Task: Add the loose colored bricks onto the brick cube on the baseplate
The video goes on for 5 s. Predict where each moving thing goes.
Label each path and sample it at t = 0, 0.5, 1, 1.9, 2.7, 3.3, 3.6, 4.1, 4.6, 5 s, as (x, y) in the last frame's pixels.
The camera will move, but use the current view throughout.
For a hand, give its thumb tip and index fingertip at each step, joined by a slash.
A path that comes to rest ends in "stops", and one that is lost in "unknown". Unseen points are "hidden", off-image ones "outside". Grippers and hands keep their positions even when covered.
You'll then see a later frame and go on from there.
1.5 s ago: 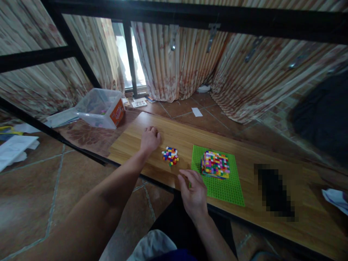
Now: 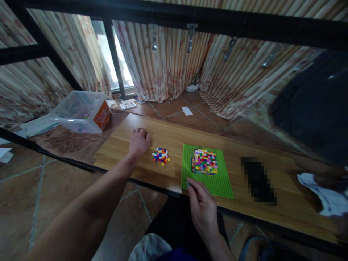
small green brick: (189, 180) (215, 169) (213, 168) (215, 168) (215, 167) hidden hidden hidden hidden hidden
small yellow brick: (163, 164) (163, 164) (163, 164) (163, 164) (163, 164) (163, 164) (162, 164) (163, 162) (184, 181) (218, 171)
right hand: (191, 188)/(186, 181) (219, 170)/(215, 168) (215, 168)/(213, 167) (217, 167)/(219, 165) (215, 165)/(217, 163) (167, 169)/(163, 166) (163, 166)/(160, 164) (164, 161)/(161, 163) (187, 183)/(184, 181) (221, 174)/(217, 171)

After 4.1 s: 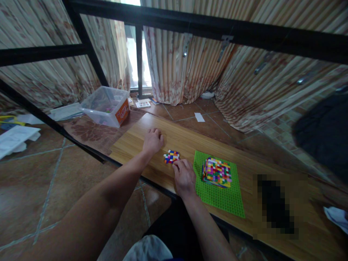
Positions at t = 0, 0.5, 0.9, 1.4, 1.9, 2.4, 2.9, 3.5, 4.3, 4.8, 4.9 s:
small yellow brick: (174, 165) (195, 188) (231, 184) (226, 180) (227, 181) (226, 181) (226, 182) hidden hidden hidden hidden
small yellow brick: hidden (181, 162) (181, 162) (181, 162) (181, 162) (181, 162) (181, 162) (181, 162) (189, 184) (234, 192) (235, 188)
right hand: (175, 164)/(172, 165) (198, 191)/(194, 188) (235, 189)/(230, 185) (229, 183)/(226, 180) (231, 185)/(227, 183) (230, 185)/(225, 184) (230, 186)/(225, 184) (184, 167)/(183, 161) (192, 185)/(187, 180) (236, 195)/(232, 190) (237, 190)/(233, 186)

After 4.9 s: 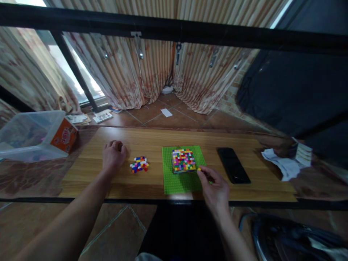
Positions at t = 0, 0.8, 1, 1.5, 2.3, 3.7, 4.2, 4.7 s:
small yellow brick: (199, 170) (194, 164) (193, 163) (193, 162) (194, 162) hidden hidden hidden
small red brick: (146, 170) (146, 170) (146, 170) (146, 170) (146, 170) (152, 184) (199, 172) (194, 166)
right hand: (200, 172)/(198, 169) (196, 166)/(192, 164) (196, 166)/(192, 164) (195, 163)/(194, 161) (194, 162)/(194, 160) (152, 185)/(150, 186) (199, 175)/(197, 171) (195, 169)/(192, 166)

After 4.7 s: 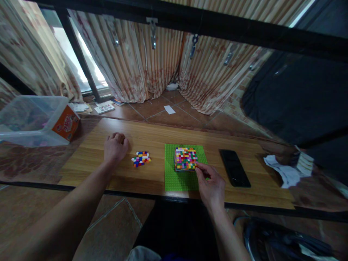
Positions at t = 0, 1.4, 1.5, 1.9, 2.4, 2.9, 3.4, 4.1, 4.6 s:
small yellow brick: hidden (150, 161) (150, 161) (150, 161) (150, 161) (152, 161) (186, 177) (199, 164) (200, 165)
right hand: (198, 168)/(195, 165) (198, 165)/(200, 163) (197, 165)/(200, 162) (187, 170)/(187, 165) (150, 161)/(150, 160) (150, 161)/(148, 163) (186, 181)/(183, 177) (199, 165)/(197, 164) (199, 164)/(198, 164)

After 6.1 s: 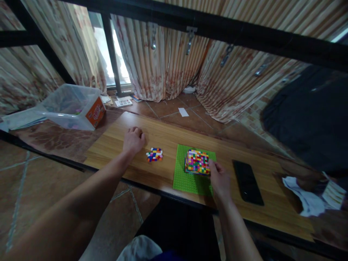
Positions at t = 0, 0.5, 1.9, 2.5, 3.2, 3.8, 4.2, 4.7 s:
small orange brick: (148, 161) (148, 161) (168, 178) (213, 173) (208, 171) (209, 166) (208, 165) hidden
right hand: (212, 160)/(206, 163) (210, 161)/(205, 162) (169, 178)/(168, 178) (214, 174)/(213, 172) (208, 172)/(209, 168) (210, 165)/(207, 165) (210, 166)/(207, 165) (227, 170)/(215, 168)

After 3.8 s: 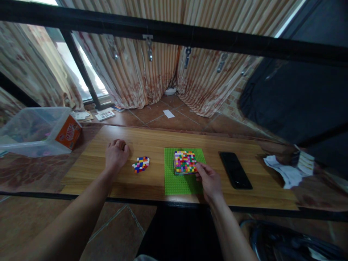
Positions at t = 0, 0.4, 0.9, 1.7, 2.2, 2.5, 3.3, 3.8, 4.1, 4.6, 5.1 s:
small white brick: hidden hidden hidden hidden hidden hidden (151, 164) (158, 165) stops
left hand: (126, 146)/(126, 144) (126, 146)/(126, 144) (125, 144)/(125, 143) (134, 171)/(138, 164) (140, 173)/(142, 164) (142, 172)/(146, 164) (149, 166)/(150, 159) (157, 162)/(157, 161) (161, 162)/(160, 162) (165, 163)/(161, 164) (160, 166)/(161, 167)
right hand: (196, 164)/(195, 164) (196, 164)/(195, 163) (212, 164)/(203, 165) (207, 173)/(203, 171) stops

